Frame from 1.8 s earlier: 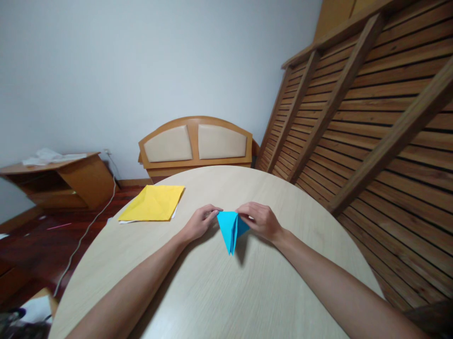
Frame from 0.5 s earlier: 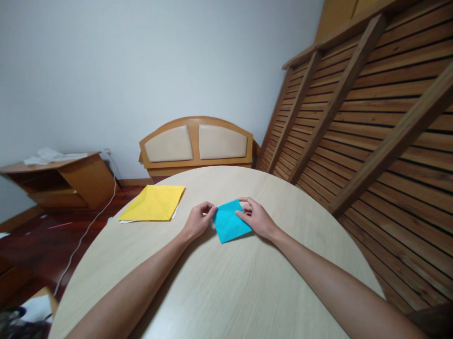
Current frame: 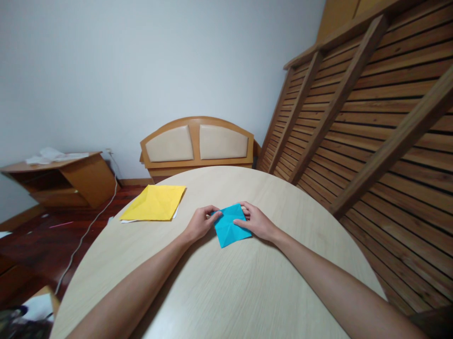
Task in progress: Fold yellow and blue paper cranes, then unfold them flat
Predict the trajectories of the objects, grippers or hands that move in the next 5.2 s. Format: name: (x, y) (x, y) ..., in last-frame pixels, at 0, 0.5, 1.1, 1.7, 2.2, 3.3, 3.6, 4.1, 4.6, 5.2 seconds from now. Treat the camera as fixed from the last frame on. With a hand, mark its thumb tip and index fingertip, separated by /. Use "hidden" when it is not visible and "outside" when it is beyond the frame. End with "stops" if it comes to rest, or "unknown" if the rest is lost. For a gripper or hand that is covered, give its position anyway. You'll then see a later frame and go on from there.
left hand: (223, 213)/(223, 216) (224, 215)/(223, 219) (224, 218)/(229, 212) (231, 247)/(236, 224) (231, 246)/(234, 224) (229, 234)/(232, 230) (228, 237)/(232, 229) (226, 228)/(225, 231) (224, 218)/(221, 225) (225, 226)/(233, 220)
right hand: (233, 221)/(232, 208) (234, 218)/(233, 219) (237, 213)/(236, 216) (241, 226)/(232, 225) (240, 244)/(232, 227) (237, 230)/(234, 230) (240, 235)/(234, 231) (239, 225)/(237, 227) (238, 216)/(235, 211) (236, 219)/(232, 218)

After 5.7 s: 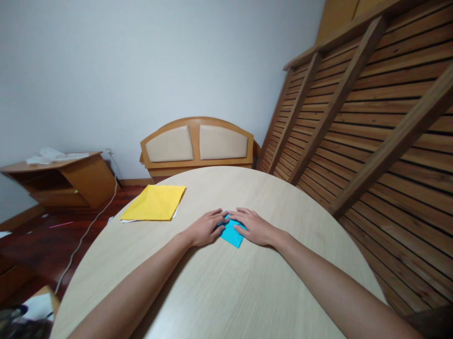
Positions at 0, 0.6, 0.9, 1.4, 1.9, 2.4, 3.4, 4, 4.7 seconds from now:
blue origami paper: (232, 231) (232, 232) (232, 231) (233, 230) (235, 227) (242, 229) (243, 234) (240, 228) (239, 226)
left hand: (225, 228)/(230, 223) (226, 235)/(231, 222) (226, 235)/(230, 219) (226, 232)/(229, 217) (228, 232)/(231, 220) (230, 237)/(230, 228) (228, 241)/(234, 241) (233, 245)/(237, 239) (233, 242)/(235, 230)
right hand: (234, 227)/(226, 218) (234, 229)/(227, 221) (240, 225)/(232, 221) (245, 221)/(244, 220) (244, 214)/(243, 215) (243, 214)/(243, 212) (244, 223)/(257, 224) (244, 217)/(247, 216) (236, 224)/(238, 203)

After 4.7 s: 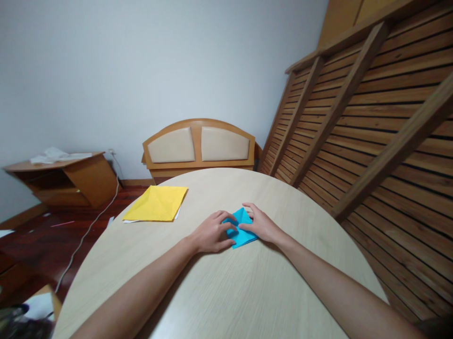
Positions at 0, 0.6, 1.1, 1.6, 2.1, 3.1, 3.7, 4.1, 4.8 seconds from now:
blue origami paper: (241, 228) (234, 220) (234, 221) (233, 223) stops
left hand: (235, 244)/(237, 232) (225, 220)/(225, 203) (220, 221)/(227, 220) (222, 229)/(226, 229) (225, 221)/(227, 220) (225, 222)/(226, 221) (229, 231)/(230, 224) (229, 227)/(230, 223) (226, 217)/(233, 212)
right hand: (239, 226)/(241, 205) (237, 223)/(236, 207) (251, 219)/(237, 217) (240, 232)/(232, 228) (239, 223)/(235, 219) (232, 234)/(224, 219) (236, 227)/(231, 217) (232, 223)/(232, 218) (237, 223)/(228, 211)

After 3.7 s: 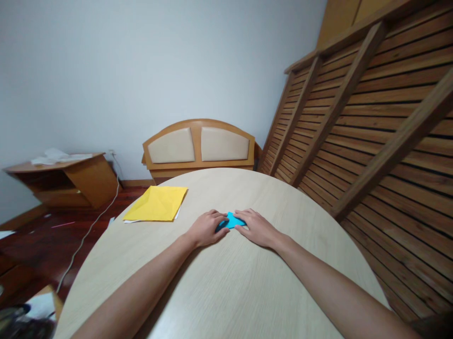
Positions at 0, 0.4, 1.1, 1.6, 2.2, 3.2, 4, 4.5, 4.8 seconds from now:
left hand: (228, 230)/(229, 223) (228, 226)/(229, 223) (225, 217)/(232, 211) (220, 218)/(230, 210) (225, 212)/(226, 205) (228, 213)/(226, 207) (224, 220)/(228, 207) (227, 217)/(231, 211) (228, 217)/(232, 219)
right hand: (235, 226)/(230, 216) (232, 222)/(231, 217) (236, 223)/(227, 211) (233, 222)/(229, 208) (234, 215)/(239, 205) (232, 219)/(233, 210) (237, 223)/(232, 208) (237, 218)/(233, 212) (237, 216)/(233, 217)

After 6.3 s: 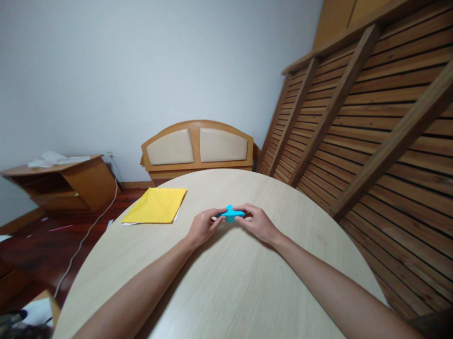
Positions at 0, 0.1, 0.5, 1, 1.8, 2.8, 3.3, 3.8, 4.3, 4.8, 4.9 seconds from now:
blue origami paper: (231, 214) (231, 214) (232, 215) (233, 212) (234, 212) (230, 215) (230, 219) stops
right hand: (235, 218)/(231, 210) (236, 218)/(231, 209) (235, 216)/(232, 214) (235, 212)/(234, 209) (234, 214)/(232, 202) (240, 219)/(225, 211) (238, 227)/(222, 216) (232, 222)/(228, 215) (232, 216)/(231, 215) stops

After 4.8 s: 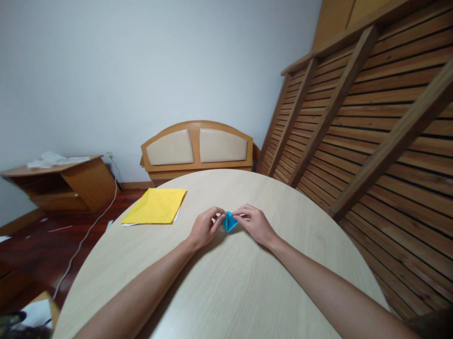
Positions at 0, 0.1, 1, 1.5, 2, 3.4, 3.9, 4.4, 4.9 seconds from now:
blue origami paper: (229, 222) (229, 222) (234, 223) (229, 221) (228, 218) (231, 208) (274, 191) stops
left hand: (225, 215)/(226, 217) (225, 215)/(226, 217) (233, 235)/(230, 209) (231, 225)/(228, 220) (229, 219)/(222, 219) (219, 209)/(221, 206) (187, 207)/(181, 198) (179, 207)/(174, 206) (174, 207)/(173, 208)
right hand: (233, 216)/(229, 216) (233, 217)/(229, 217) (235, 215)/(235, 216) (232, 218)/(232, 220) (230, 224)/(229, 213) (244, 213)/(242, 213) (283, 198)/(278, 192) (285, 202)/(281, 193) (277, 202)/(274, 193)

